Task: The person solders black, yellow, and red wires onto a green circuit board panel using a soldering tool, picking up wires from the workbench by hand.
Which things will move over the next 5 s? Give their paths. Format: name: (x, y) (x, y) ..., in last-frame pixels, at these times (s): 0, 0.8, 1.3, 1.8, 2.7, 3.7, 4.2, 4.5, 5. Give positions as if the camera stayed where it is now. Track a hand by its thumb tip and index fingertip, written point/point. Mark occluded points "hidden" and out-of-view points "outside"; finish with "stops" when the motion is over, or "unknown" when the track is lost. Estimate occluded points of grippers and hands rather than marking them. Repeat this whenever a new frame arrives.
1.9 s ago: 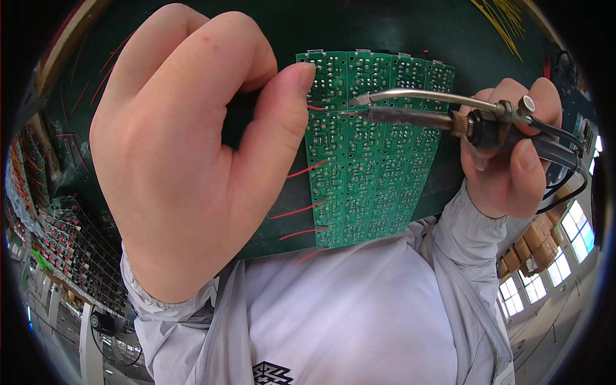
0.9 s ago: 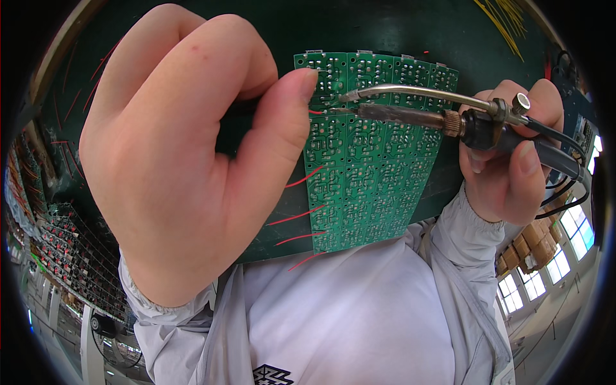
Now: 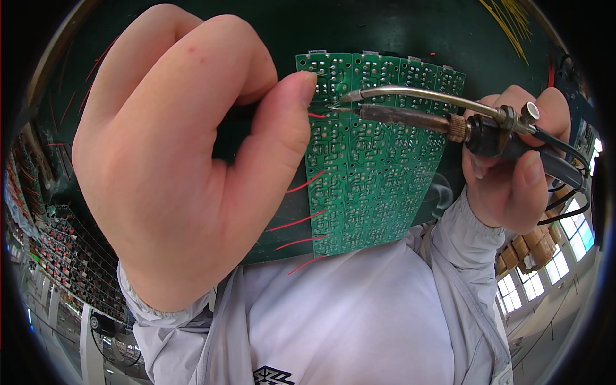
soldering iron with solder feed tube: (481, 134) (493, 141) (482, 134) (469, 120) (519, 124) (502, 158) (471, 152) (465, 150) (466, 148)
right hand: (527, 165)/(527, 133) (536, 167)/(534, 136) (529, 171)/(527, 132) (511, 147)/(512, 116) (556, 159)/(554, 129) (537, 183)/(538, 157) (516, 178)/(517, 150) (507, 185)/(510, 149) (510, 183)/(512, 148)

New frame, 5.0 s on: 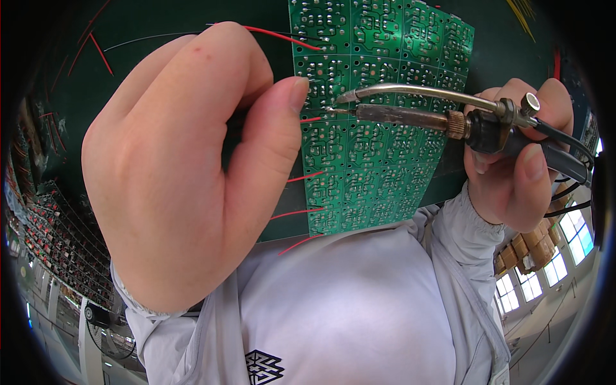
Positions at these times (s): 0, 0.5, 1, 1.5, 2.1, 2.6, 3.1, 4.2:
soldering iron with solder feed tube: (480, 130) (508, 122) (499, 94) (477, 92) (479, 92) (470, 84) (472, 81) (504, 87)
bunch of thin black wires: hidden hidden (270, 6) (251, 37) (246, 50) (244, 50) (247, 50) hidden
right hand: (531, 172)/(531, 133) (542, 146)/(539, 122) (543, 131)/(540, 96) (534, 131)/(529, 100) (540, 130)/(534, 102) (526, 123)/(524, 93) (529, 121)/(526, 91) (550, 121)/(545, 97)

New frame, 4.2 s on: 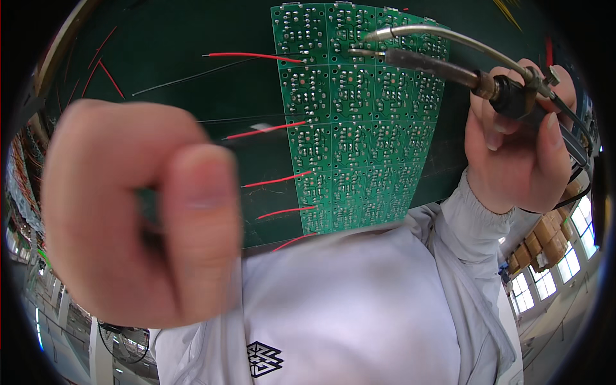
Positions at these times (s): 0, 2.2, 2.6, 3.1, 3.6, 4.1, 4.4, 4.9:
soldering iron with solder feed tube: (506, 95) (477, 139) (479, 138) (499, 131) (520, 118) (523, 112) (530, 97) (483, 130)
bunch of thin black wires: hidden (313, 106) (320, 105) (316, 103) (354, 136) (327, 85) (322, 81) (318, 91)
left hand: (206, 169)/(189, 141) (312, 119)/(308, 110) (317, 116)/(315, 110) (310, 115)/(309, 105) (344, 143)/(325, 141) (350, 117)/(342, 83) (337, 108)/(321, 82) (341, 117)/(326, 100)
right hand: (555, 129)/(549, 102) (518, 181)/(525, 152) (523, 177)/(528, 150) (533, 155)/(532, 129) (554, 152)/(548, 114) (552, 152)/(550, 113) (549, 127)/(544, 101) (521, 166)/(513, 136)

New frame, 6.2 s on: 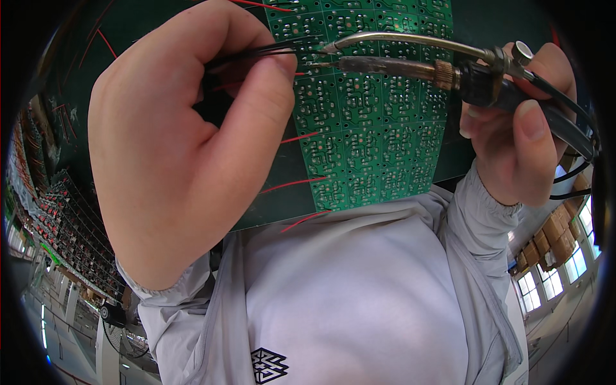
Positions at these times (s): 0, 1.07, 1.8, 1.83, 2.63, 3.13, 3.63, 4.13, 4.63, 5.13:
soldering iron with solder feed tube: (474, 82) (485, 86) (495, 91) (495, 92) (501, 100) (508, 96) (517, 86) (509, 130) (472, 136) (471, 140)
bunch of thin black wires: (250, 53) (270, 55) (284, 57) (286, 57) (292, 59) (297, 59) (287, 106) (279, 151) (267, 151) (292, 152)
left hand: (274, 64)/(259, 62) (295, 71)/(279, 64) (322, 73)/(305, 68) (319, 69)/(302, 65) (316, 77)/(300, 70) (323, 77)/(305, 66) (178, 2)/(188, 3) (321, 125)/(297, 141) (303, 126)/(282, 146) (327, 126)/(311, 145)
right hand: (532, 129)/(520, 85) (542, 132)/(523, 85) (547, 141)/(532, 91) (548, 142)/(534, 92) (551, 149)/(537, 97) (557, 139)/(537, 86) (568, 131)/(551, 77) (558, 158)/(542, 126) (515, 164)/(516, 124) (512, 169)/(509, 128)

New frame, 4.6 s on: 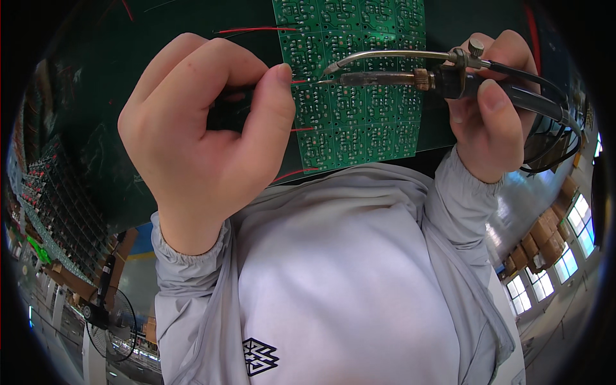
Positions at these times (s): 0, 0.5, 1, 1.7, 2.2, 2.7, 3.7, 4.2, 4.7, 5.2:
soldering iron with solder feed tube: (447, 82) (447, 90) (450, 91) (476, 85) (493, 128) (470, 133) (448, 138) (451, 140) (453, 141) (464, 141)
bunch of thin black wires: (237, 90) (261, 94) (265, 94) (267, 91) hidden hidden hidden hidden hidden hidden
left hand: (273, 68)/(252, 85) (298, 73)/(281, 87) (304, 73)/(286, 87) (306, 69)/(289, 82) (306, 131)/(286, 141) (305, 124)/(298, 134) (322, 130)/(316, 137) (332, 130)/(323, 139) (335, 130)/(329, 137) (336, 129)/(330, 136)
right hand: (495, 100)/(489, 69) (494, 108)/(484, 77) (497, 109)/(487, 79) (524, 111)/(509, 80) (529, 154)/(524, 125) (506, 155)/(501, 127) (484, 163)/(488, 125) (485, 164)/(490, 130) (485, 163)/(492, 130) (496, 162)/(498, 132)

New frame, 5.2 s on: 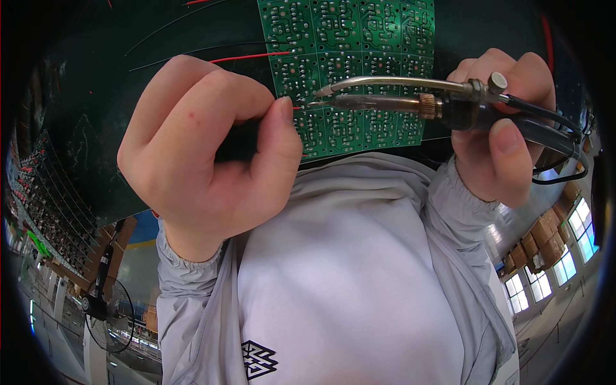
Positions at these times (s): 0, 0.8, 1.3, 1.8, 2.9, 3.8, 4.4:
soldering iron with solder feed tube: (455, 109) (488, 126) (473, 150) (445, 147) (441, 146) (445, 151) (450, 147)
left hand: (272, 97)/(260, 105) (180, 107)/(163, 116) (291, 161)/(275, 171) (287, 132)/(277, 139) (304, 134)/(292, 142) (202, 126)/(200, 132) unknown
right hand: (502, 138)/(504, 99) (529, 160)/(526, 133) (507, 175)/(509, 147) (486, 168)/(488, 132) (477, 176)/(484, 135) (477, 160)/(477, 139) (454, 163)/(458, 148)

